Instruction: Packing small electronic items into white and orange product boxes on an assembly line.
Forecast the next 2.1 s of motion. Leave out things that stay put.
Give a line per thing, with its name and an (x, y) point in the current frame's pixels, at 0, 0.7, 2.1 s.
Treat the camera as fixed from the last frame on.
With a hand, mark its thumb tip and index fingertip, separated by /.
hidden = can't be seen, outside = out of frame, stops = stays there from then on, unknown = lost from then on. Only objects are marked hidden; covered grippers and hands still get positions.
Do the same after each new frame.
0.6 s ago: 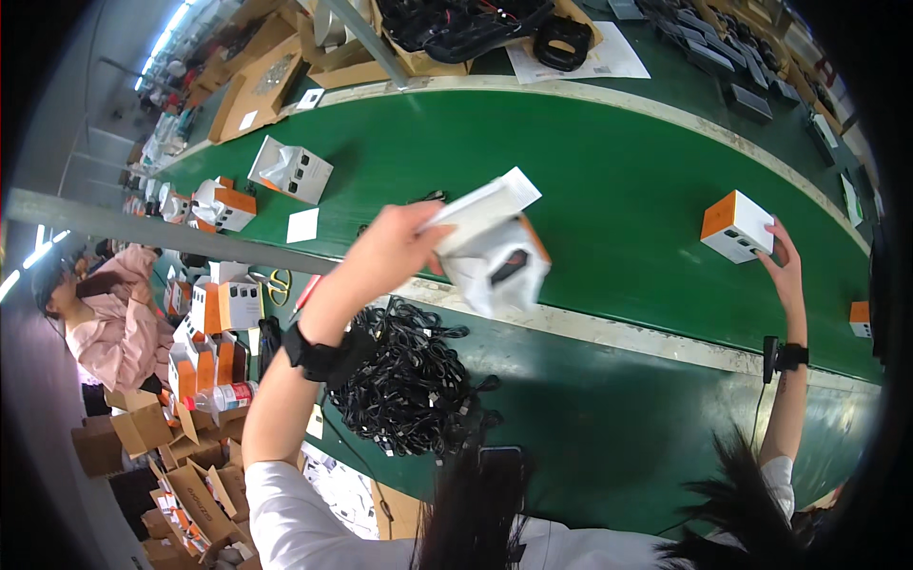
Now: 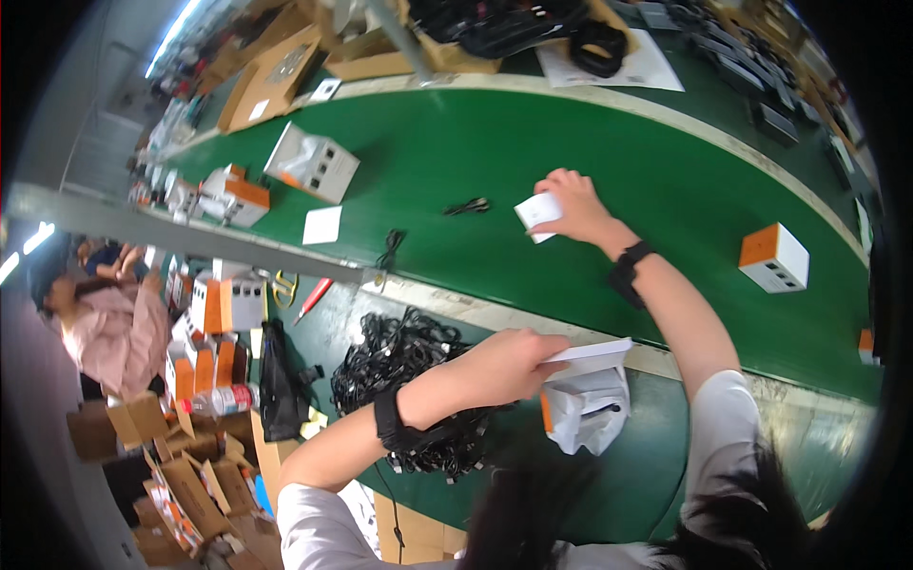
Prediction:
open white and orange box with plastic bag: (585, 395) (583, 454) (578, 425)
small white card: (539, 215) (432, 422) (432, 422)
bundled black cable: (466, 208) (466, 208) (635, 483)
left hand: (563, 366)/(563, 362) (555, 440)/(566, 430) (540, 465)/(554, 433)
right hand: (539, 230)/(543, 192) (409, 380)/(428, 367) (636, 495)/(634, 471)

